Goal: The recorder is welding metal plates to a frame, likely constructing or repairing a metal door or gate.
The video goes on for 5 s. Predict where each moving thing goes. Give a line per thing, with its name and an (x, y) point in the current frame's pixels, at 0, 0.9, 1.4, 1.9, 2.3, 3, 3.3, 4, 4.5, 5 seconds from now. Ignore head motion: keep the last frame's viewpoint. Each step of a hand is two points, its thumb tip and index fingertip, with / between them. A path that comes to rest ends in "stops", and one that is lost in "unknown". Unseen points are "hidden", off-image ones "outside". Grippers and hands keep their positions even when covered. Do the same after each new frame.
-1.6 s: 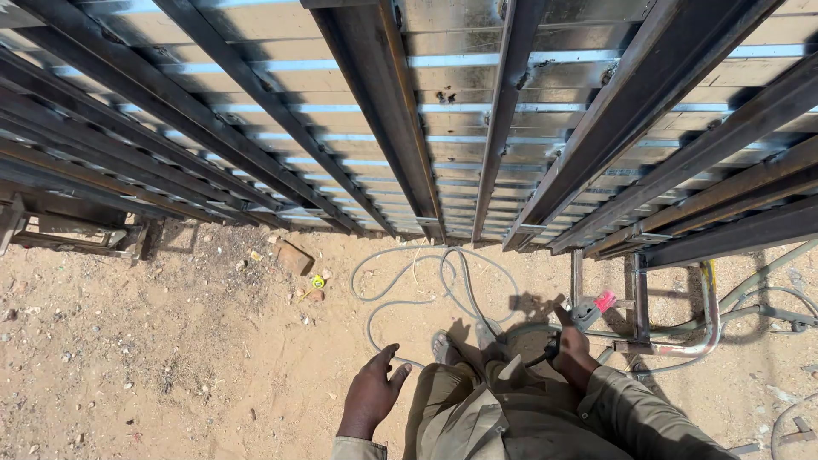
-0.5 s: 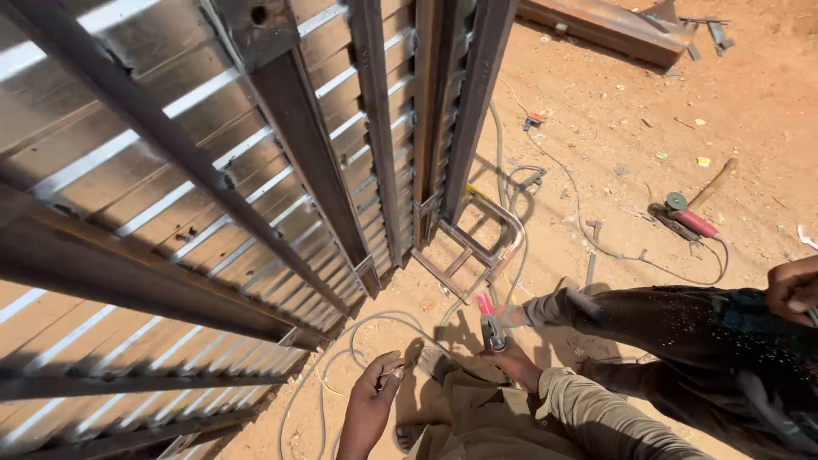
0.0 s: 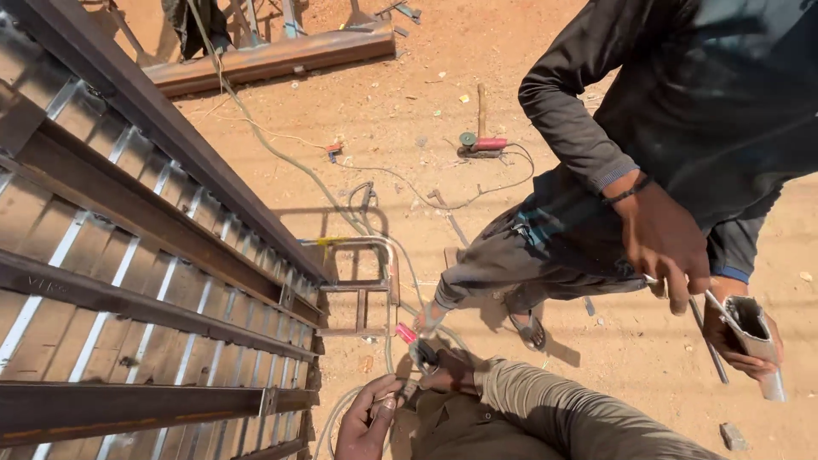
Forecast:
electrode holder with red tip: (419, 350) (394, 357) (374, 362) (333, 378) (313, 355) (286, 333) (261, 315) (161, 341) (159, 346) (156, 346)
welding rod: hidden (392, 289) outside outside outside outside outside outside stops
left hand: (388, 400)/(389, 379) (417, 340)/(427, 323) outside outside outside outside (205, 453)/outside (202, 337)/(172, 355) (200, 343)/(168, 363) (197, 346)/(170, 368)
right hand: (423, 381)/(429, 365) (411, 395)/(408, 357) (400, 386)/(374, 356) (358, 372)/(324, 369) (349, 349)/(303, 354) (322, 314)/(292, 338) (299, 315)/(257, 325) (224, 360)/(201, 361) (221, 369)/(204, 366) (220, 366)/(202, 368)

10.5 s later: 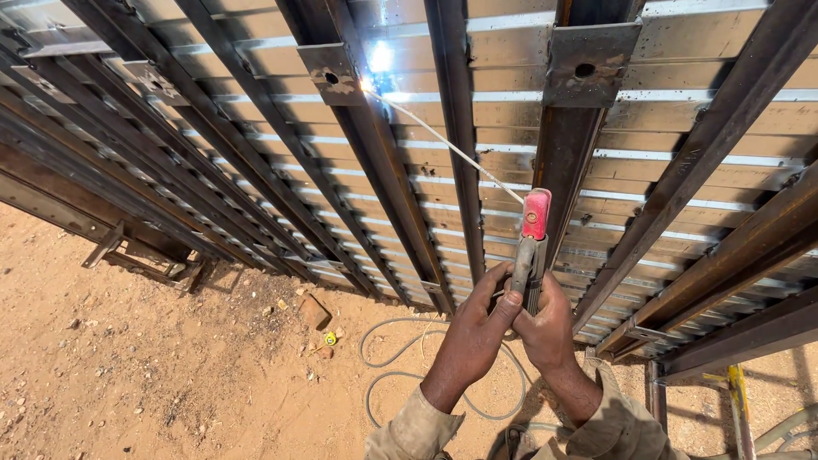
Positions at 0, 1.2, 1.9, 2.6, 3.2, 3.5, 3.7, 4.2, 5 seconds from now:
electrode holder with red tip: (530, 249) (530, 247) (528, 246) (529, 246) (529, 248) (529, 248) (529, 249) (531, 248) (591, 338)
welding rod: (449, 143) (449, 140) (448, 142) (449, 144) (450, 145) (450, 146) (451, 146) (453, 144) (590, 186)
left hand: (518, 292)/(510, 264) (517, 291)/(507, 264) (514, 289)/(507, 262) (515, 292)/(507, 264) (514, 291)/(508, 264) (514, 289)/(508, 264) (514, 290)/(509, 264) (515, 290)/(512, 263) (550, 362)/(549, 308)
right hand: (502, 301)/(511, 278) (502, 299)/(511, 279) (499, 297)/(510, 277) (499, 301)/(511, 277) (498, 299)/(510, 279) (500, 298)/(512, 277) (499, 299)/(513, 276) (499, 300)/(513, 279) (536, 356)/(565, 330)

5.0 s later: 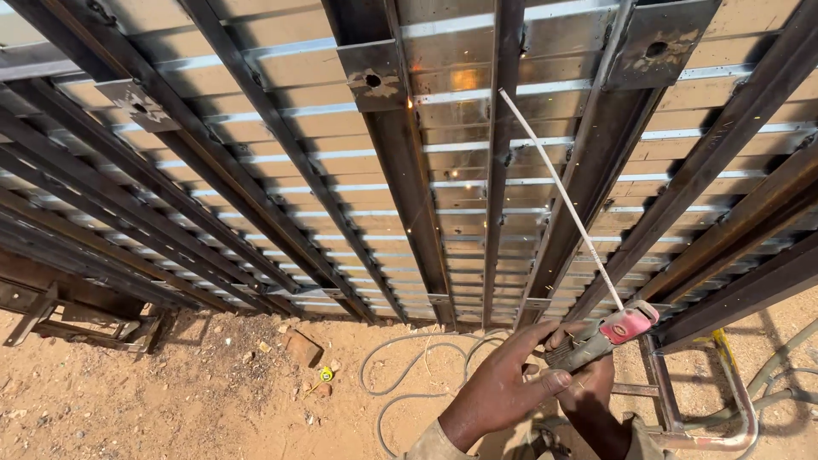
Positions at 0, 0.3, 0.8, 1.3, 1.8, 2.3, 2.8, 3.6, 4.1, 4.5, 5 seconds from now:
electrode holder with red tip: (594, 341) (544, 401) (479, 407) (375, 305) (408, 296) (431, 280) stops
welding rod: (565, 195) (528, 274) (568, 280) (456, 171) (508, 160) (509, 138) (505, 158) stops
left hand: (566, 375)/(551, 319) (540, 427)/(541, 382) (469, 402)/(483, 371) (396, 344)/(413, 286) (400, 331)/(416, 311) (422, 321)/(431, 305) (421, 320)/(434, 310) (420, 315)/(437, 308) (417, 313)/(430, 308) (421, 315)/(434, 309) (424, 315)/(439, 308)
right hand: (543, 368)/(565, 336) (549, 394)/(547, 382) (498, 399)/(491, 394) (387, 354)/(404, 314) (388, 346)/(427, 341) (402, 336)/(450, 326) (401, 334)/(446, 321) stops

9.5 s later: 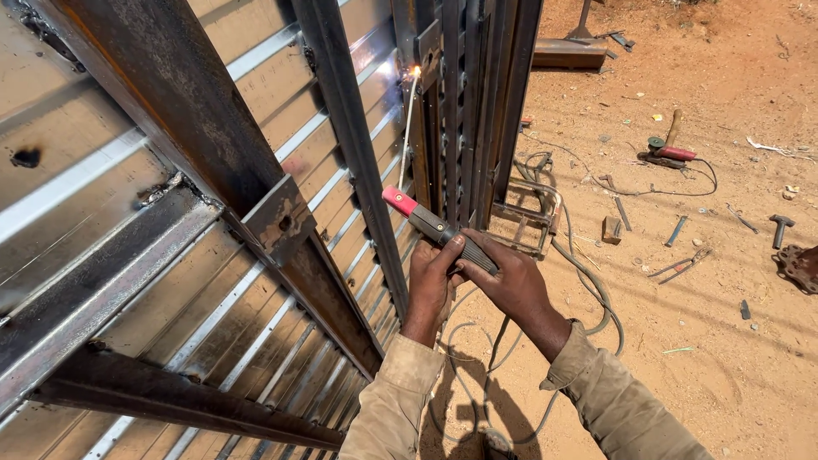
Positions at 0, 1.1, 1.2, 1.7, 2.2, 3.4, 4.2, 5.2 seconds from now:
electrode holder with red tip: (436, 229) (437, 230) (436, 230) (438, 229) (437, 230) (436, 230) (436, 230) (466, 382)
welding rod: (406, 132) (407, 134) (406, 133) (408, 135) (407, 137) (406, 140) (406, 140) (452, 310)
left hand: (457, 240)/(453, 235) (458, 239)/(454, 236) (457, 240)/(453, 237) (458, 239)/(453, 237) (458, 240)/(454, 237) (456, 239)/(454, 234) (456, 241)/(454, 237) (487, 399)/(473, 378)
right hand: (460, 270)/(468, 230) (461, 270)/(468, 232) (460, 270)/(468, 232) (462, 271)/(470, 232) (461, 271)/(468, 232) (459, 270)/(467, 232) (460, 270)/(468, 232) (487, 422)/(486, 393)

